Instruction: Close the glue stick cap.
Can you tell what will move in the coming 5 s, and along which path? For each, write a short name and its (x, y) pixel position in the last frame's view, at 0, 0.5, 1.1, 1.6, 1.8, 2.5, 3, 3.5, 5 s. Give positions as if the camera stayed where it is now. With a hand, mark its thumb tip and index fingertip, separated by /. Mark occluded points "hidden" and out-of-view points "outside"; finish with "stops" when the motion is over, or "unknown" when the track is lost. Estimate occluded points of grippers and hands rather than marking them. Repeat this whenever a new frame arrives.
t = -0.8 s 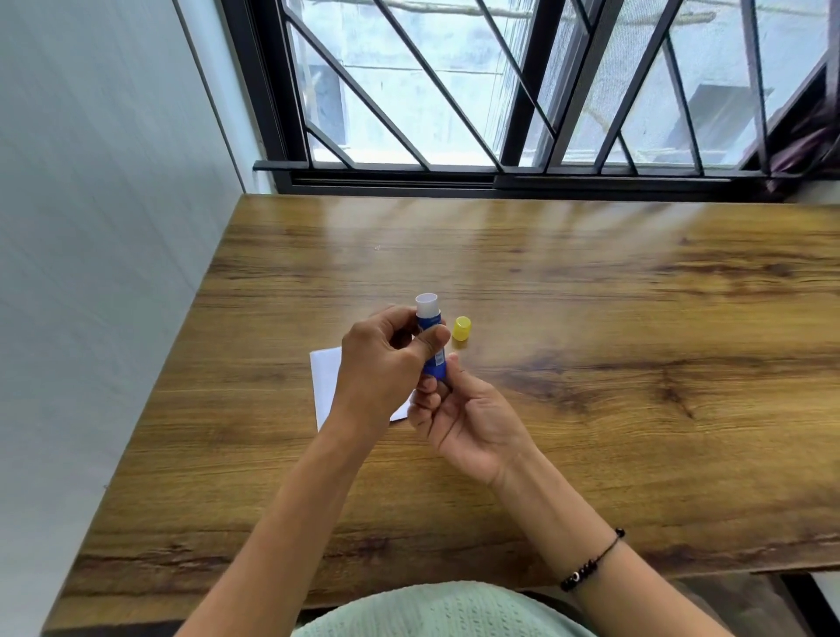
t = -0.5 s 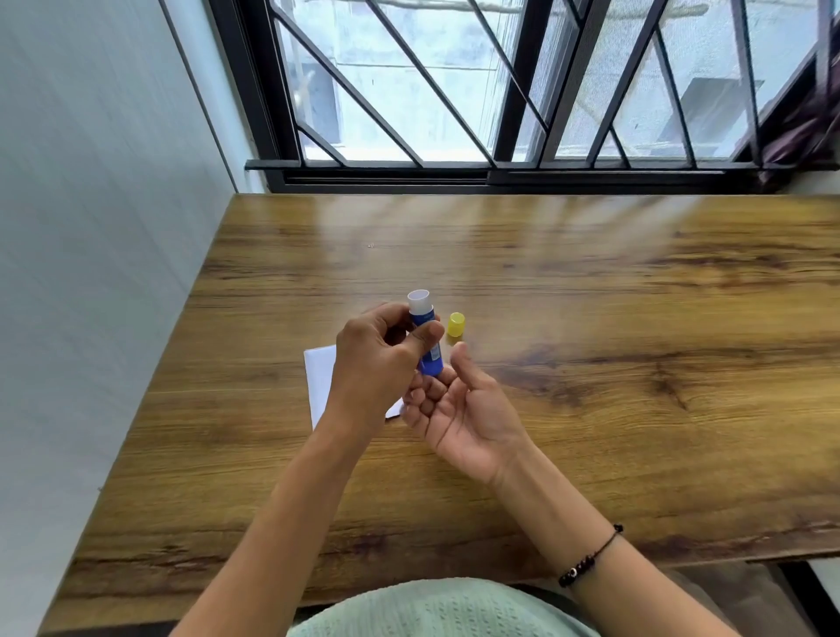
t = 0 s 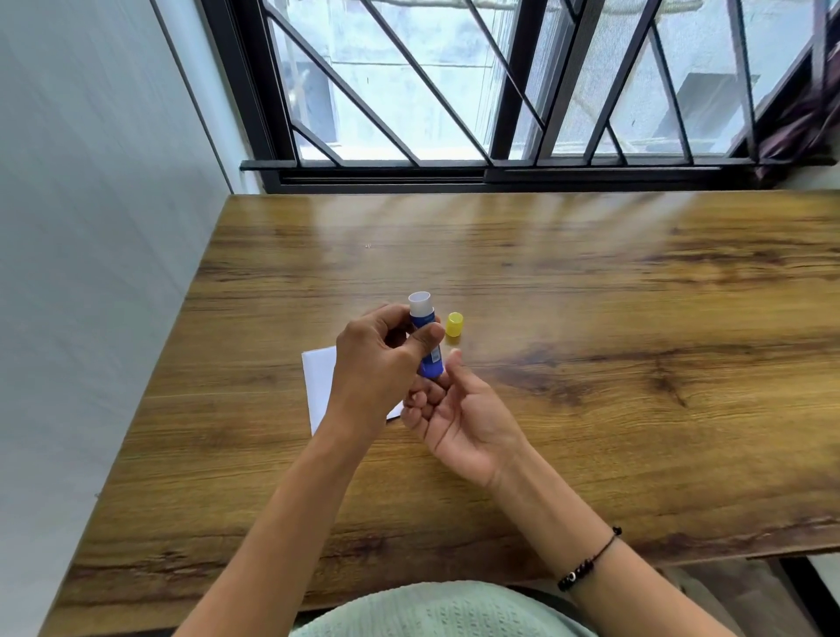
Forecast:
blue and white glue stick: (425, 336) (422, 335) (417, 333) (418, 332) (423, 333) (418, 329) (417, 329) (397, 330) (434, 353)
left hand: (441, 324)/(444, 320) (438, 323)/(437, 320) (435, 322)/(435, 314) (434, 321)/(434, 311) (440, 321)/(440, 313) (435, 316)/(434, 306) (430, 317)/(431, 310) (409, 318)/(408, 324) (455, 350)/(455, 342)
right hand: (447, 347)/(412, 366) (438, 349)/(407, 365) (427, 357)/(415, 352) (423, 359)/(411, 350) (440, 344)/(407, 358) (426, 353)/(418, 345) (431, 342)/(411, 342) (462, 322)/(440, 313) (431, 332)/(443, 314)

